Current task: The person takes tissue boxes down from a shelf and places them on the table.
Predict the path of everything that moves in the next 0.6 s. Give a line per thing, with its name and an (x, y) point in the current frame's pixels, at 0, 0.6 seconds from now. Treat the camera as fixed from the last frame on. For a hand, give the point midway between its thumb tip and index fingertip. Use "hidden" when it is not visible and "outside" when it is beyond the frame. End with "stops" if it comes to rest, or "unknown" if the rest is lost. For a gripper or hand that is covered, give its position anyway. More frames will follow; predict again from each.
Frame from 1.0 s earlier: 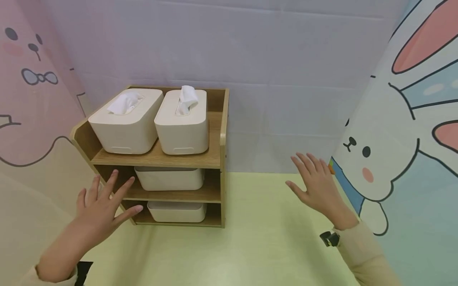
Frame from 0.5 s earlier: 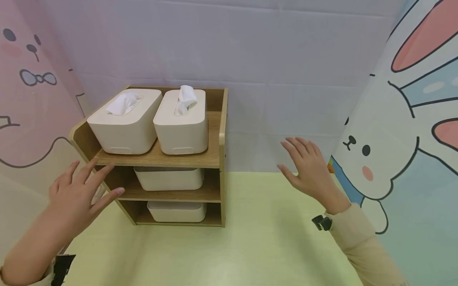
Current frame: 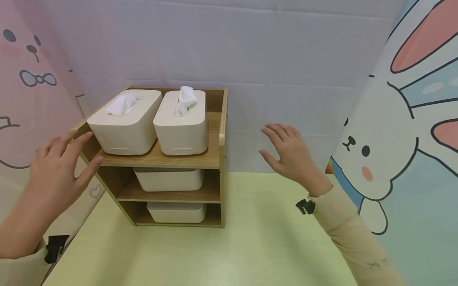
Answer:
left hand: (93, 145) (77, 127)
right hand: (260, 140) (233, 122)

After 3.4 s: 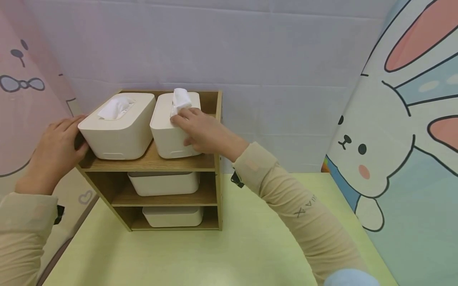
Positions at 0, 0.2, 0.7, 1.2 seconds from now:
cream tissue box: (177, 125) (177, 125) (178, 123) (179, 108)
right hand: (177, 133) (177, 133) (178, 131) (179, 118)

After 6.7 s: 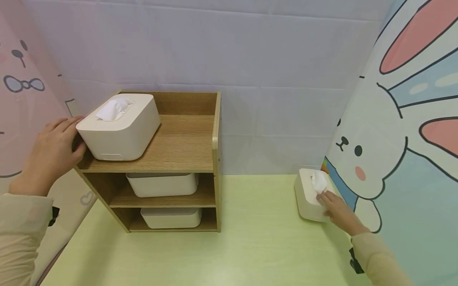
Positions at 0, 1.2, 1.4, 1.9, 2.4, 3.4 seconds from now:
right hand: (320, 206) (322, 193) (320, 186) (306, 166) (283, 144) (214, 121)

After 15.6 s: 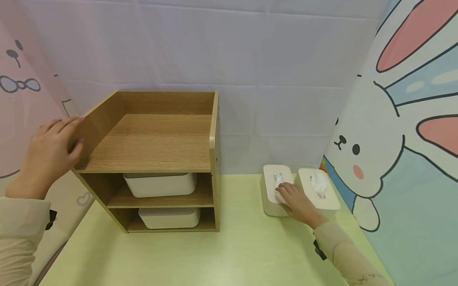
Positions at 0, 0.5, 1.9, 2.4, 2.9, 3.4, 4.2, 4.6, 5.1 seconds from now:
right hand: (277, 197) (264, 196) (215, 231) (194, 227) (182, 205) (176, 184) (176, 181) (172, 183) (170, 189)

